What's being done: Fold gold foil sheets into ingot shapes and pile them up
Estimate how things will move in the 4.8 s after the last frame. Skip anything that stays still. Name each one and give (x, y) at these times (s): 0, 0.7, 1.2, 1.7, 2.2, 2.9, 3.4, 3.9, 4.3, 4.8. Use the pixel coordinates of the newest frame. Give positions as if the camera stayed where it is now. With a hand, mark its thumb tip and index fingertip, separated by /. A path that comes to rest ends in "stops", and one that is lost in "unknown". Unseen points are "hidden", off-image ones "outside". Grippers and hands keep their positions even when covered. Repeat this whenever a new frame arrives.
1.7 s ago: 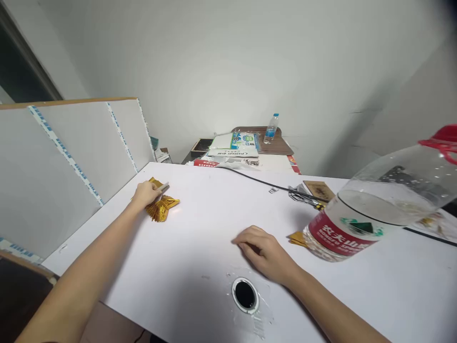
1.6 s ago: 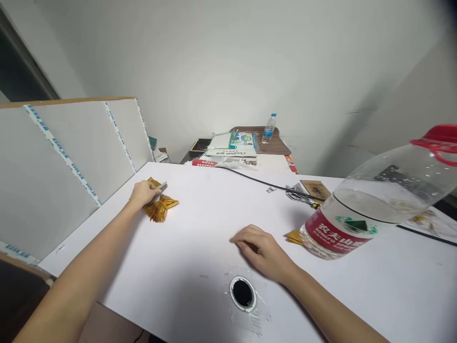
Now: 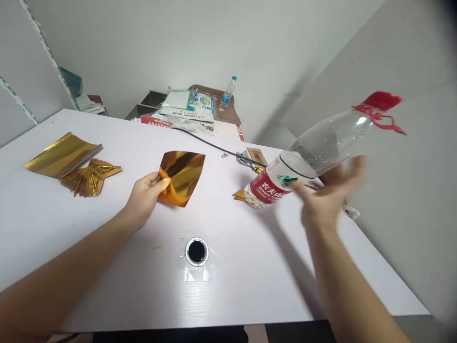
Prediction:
square gold foil sheet with white back: (181, 177) (181, 182) (179, 181) (165, 187) (171, 188) (174, 191) (192, 188) (193, 194) (194, 191) (190, 192)
large clear water bottle with red label: (314, 156) (332, 161) (361, 160) (355, 168) (350, 169) stops
bunch of folded gold foil ingots: (241, 195) (241, 195) (241, 195) (241, 195) (261, 189) (253, 181) (261, 185) stops
left hand: (174, 179)/(173, 178) (174, 178)/(172, 180) (174, 178)/(172, 178) (207, 201)/(214, 195) (244, 196)/(251, 182) (166, 184)/(165, 174) (188, 183)/(178, 183) (183, 187)/(182, 191) (171, 186)/(169, 163) (180, 187)/(176, 189)
right hand: (276, 187)/(321, 159) (271, 189)/(287, 179) (288, 184)/(308, 178) (314, 197)/(355, 194) (260, 200)/(257, 180) (244, 190)/(245, 173) (205, 186)/(207, 185) (213, 188)/(218, 191) (212, 197)/(203, 180) (205, 194)/(205, 204)

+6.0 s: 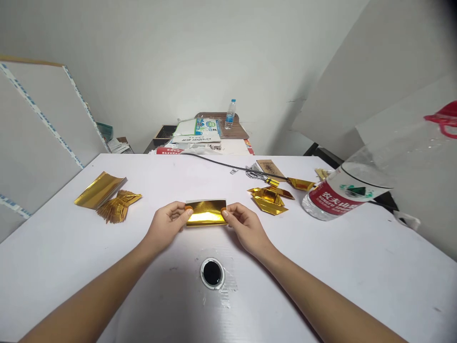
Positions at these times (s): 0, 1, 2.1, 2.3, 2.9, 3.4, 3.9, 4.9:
left hand: (196, 210)/(190, 214) (191, 205)/(189, 211) (190, 215)/(189, 212) (195, 220)/(200, 226) (188, 234)/(204, 236) (191, 241)/(186, 241) (194, 221)/(200, 219) (205, 238)/(206, 228)
right hand: (221, 211)/(223, 216) (223, 209)/(225, 214) (224, 216)/(224, 213) (224, 217)/(218, 214) (215, 238)/(204, 236) (221, 238)/(224, 234) (220, 220)/(215, 220) (217, 230)/(207, 224)

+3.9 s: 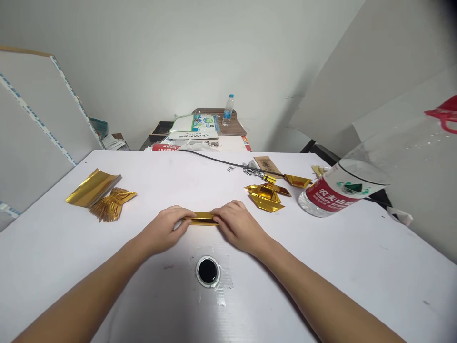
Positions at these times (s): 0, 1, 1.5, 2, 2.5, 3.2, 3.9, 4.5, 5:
left hand: (189, 219)/(196, 217) (201, 236)/(202, 226) (201, 238)/(203, 227) (192, 229)/(192, 232) (183, 223)/(192, 222) (190, 231)/(191, 227) (187, 231)/(196, 227) (189, 222)/(188, 226) (189, 221)/(187, 225)
right hand: (216, 217)/(210, 217) (213, 228)/(203, 222) (214, 229)/(201, 223) (213, 230)/(209, 227) (216, 223)/(208, 219) (214, 230)/(211, 223) (210, 226)/(207, 226) (210, 222)/(211, 224) (208, 220)/(211, 223)

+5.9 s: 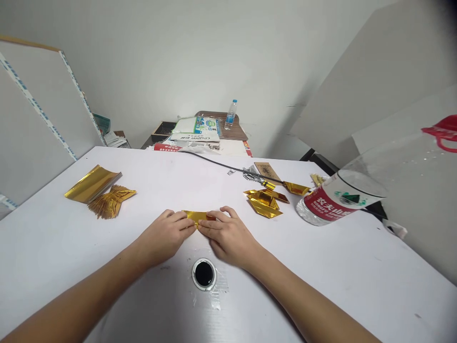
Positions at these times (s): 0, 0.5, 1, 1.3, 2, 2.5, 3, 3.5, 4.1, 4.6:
square gold foil sheet with white back: (198, 218) (200, 220) (199, 221) (198, 233) (198, 226) (203, 228) (203, 229) (199, 225) stops
left hand: (183, 229)/(196, 230) (177, 230)/(183, 234) (177, 229)/(189, 226) (171, 237)/(187, 238) (192, 251)/(204, 234) (196, 249)/(202, 239) (193, 247)/(195, 238) (190, 230)/(199, 224) (195, 247)/(200, 239) (183, 244)/(186, 253)
right hand: (211, 234)/(195, 229) (216, 232)/(213, 232) (223, 234)/(207, 224) (209, 254)/(208, 234) (202, 249)/(200, 230) (211, 224)/(208, 221) (207, 253)/(207, 230) (212, 226)/(207, 222) (208, 241)/(200, 236) (221, 238)/(217, 241)

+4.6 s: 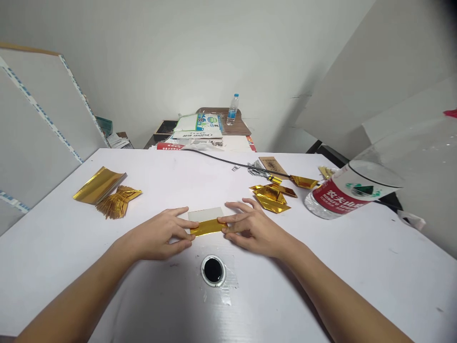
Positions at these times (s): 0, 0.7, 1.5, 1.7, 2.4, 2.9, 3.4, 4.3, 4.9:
left hand: (190, 242)/(194, 251) (205, 242)/(206, 237) (207, 235)/(206, 237) (207, 234)/(209, 237) (201, 241)/(206, 242) (201, 240)/(210, 236) (201, 240)/(209, 237) (204, 244)/(210, 240) (205, 248)/(204, 244)
right hand: (229, 235)/(224, 239) (209, 238)/(209, 233) (209, 236)/(210, 234) (211, 235)/(208, 233) (213, 228)/(212, 230) (213, 228)/(211, 229) (213, 227)/(209, 229) (218, 239)/(212, 237) (216, 252)/(206, 236)

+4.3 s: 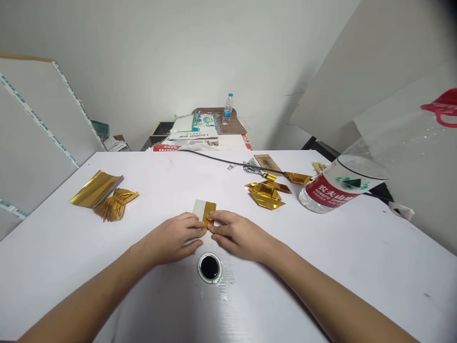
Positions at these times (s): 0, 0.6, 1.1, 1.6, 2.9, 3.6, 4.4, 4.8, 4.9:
square gold foil sheet with white back: (204, 214) (204, 216) (204, 216) (203, 216) (205, 228) (207, 222) stops
left hand: (200, 242)/(207, 238) (201, 246)/(200, 243) (204, 247)/(207, 239) (198, 243)/(202, 242) (209, 247)/(209, 230) (202, 246)/(207, 234) (199, 240)/(206, 238) (202, 234)/(205, 236) (197, 231)/(205, 235)
right hand: (214, 236)/(208, 235) (212, 249)/(203, 234) (215, 231)/(209, 235) (213, 235)/(204, 231) (211, 226)/(204, 219) (212, 227)/(204, 212) (211, 239)/(202, 219) (208, 245)/(203, 223) (206, 242)/(204, 224)

